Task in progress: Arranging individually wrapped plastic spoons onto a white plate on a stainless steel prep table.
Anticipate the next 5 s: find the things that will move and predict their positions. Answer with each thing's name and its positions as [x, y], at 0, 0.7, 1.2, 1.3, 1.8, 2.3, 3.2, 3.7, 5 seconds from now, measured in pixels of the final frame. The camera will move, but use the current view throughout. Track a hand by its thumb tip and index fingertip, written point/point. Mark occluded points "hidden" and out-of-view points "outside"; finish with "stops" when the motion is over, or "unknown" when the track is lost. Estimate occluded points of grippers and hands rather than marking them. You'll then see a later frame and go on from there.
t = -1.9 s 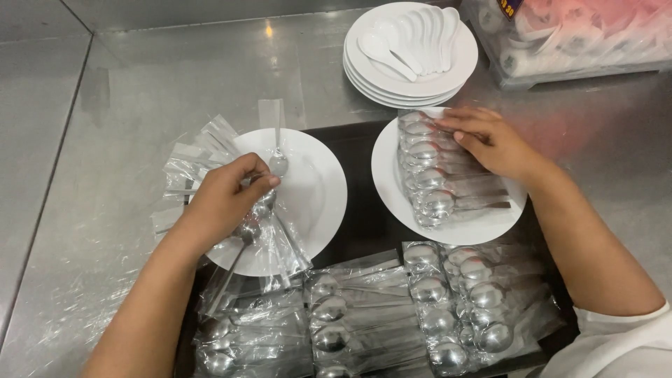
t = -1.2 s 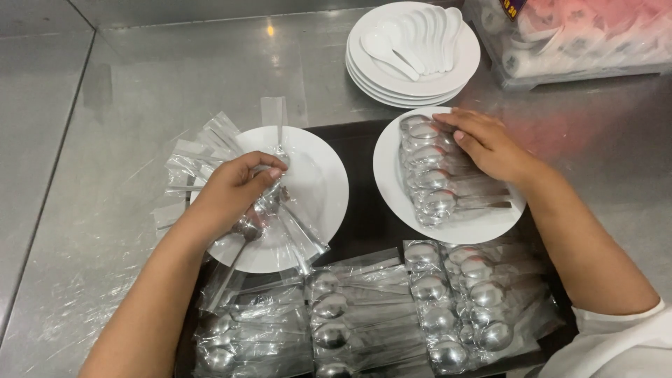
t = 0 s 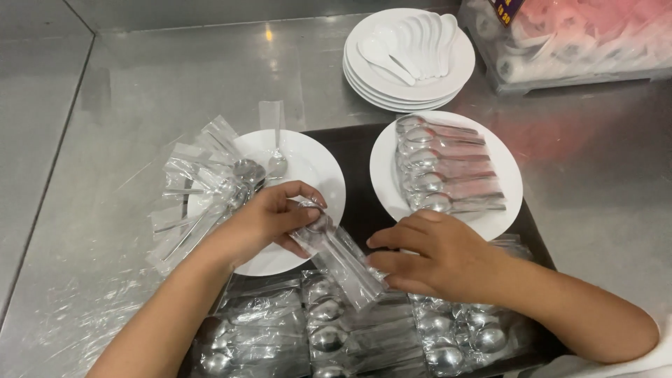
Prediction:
plastic-wrapped silver spoon: [344, 253] [455, 122] [445, 126] [443, 127] stops
plastic-wrapped silver spoon: [334, 259] [325, 238] [330, 224] [329, 222] [330, 218] [335, 214] [347, 231] [455, 163] [459, 179]
left hand: [319, 215]/[323, 211] [304, 198]/[319, 186] [303, 200]/[319, 183] [303, 201]/[318, 183] [301, 199]/[316, 181] [304, 200]/[315, 176] [321, 219]/[322, 208] [262, 207]/[259, 197] [260, 172]/[273, 159]
right hand: [379, 277]/[367, 265] [507, 117]/[514, 99] [482, 120]/[474, 99] [480, 124]/[464, 113] [480, 125]/[463, 120] [483, 123]/[463, 113] [392, 263]/[375, 250] [503, 140]/[503, 123] [498, 180]/[501, 179]

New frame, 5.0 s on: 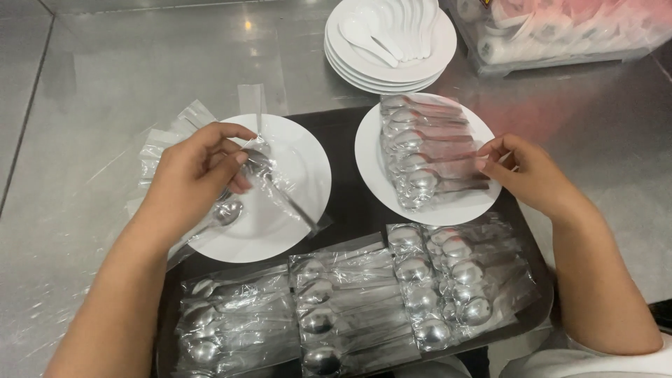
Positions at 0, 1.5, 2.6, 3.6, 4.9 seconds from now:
plastic-wrapped silver spoon: [282, 192] [455, 146] [439, 153] hidden [437, 157]
plastic-wrapped silver spoon: hidden hidden [232, 212] [323, 176] [435, 137]
left hand: [239, 158]/[252, 144] [228, 199]/[248, 188] [234, 165]/[243, 167] [268, 166]/[289, 161] [198, 177]/[203, 182]
right hand: [479, 161]/[482, 161] [494, 114]/[495, 125] [468, 151]/[467, 127] [377, 214]/[355, 159] [450, 142]/[446, 129]

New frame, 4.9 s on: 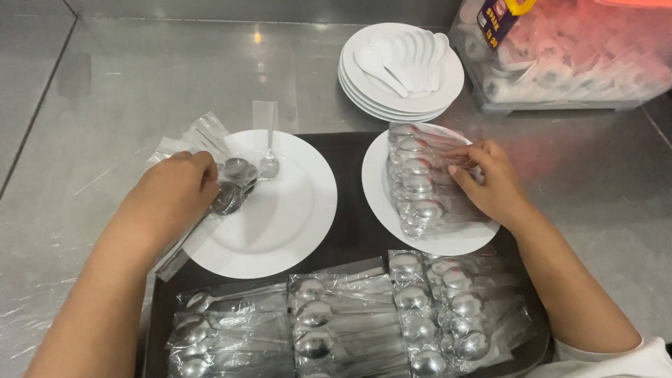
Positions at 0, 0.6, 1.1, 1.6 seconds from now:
plastic-wrapped silver spoon: [197, 227] [220, 185] [333, 238] [423, 144]
left hand: [204, 185]/[208, 190] [205, 143]/[214, 137] [298, 201]/[287, 197] [269, 179]/[264, 163]
right hand: [453, 170]/[449, 157] [472, 155]/[467, 144] [382, 300]/[348, 274] [455, 156]/[437, 139]

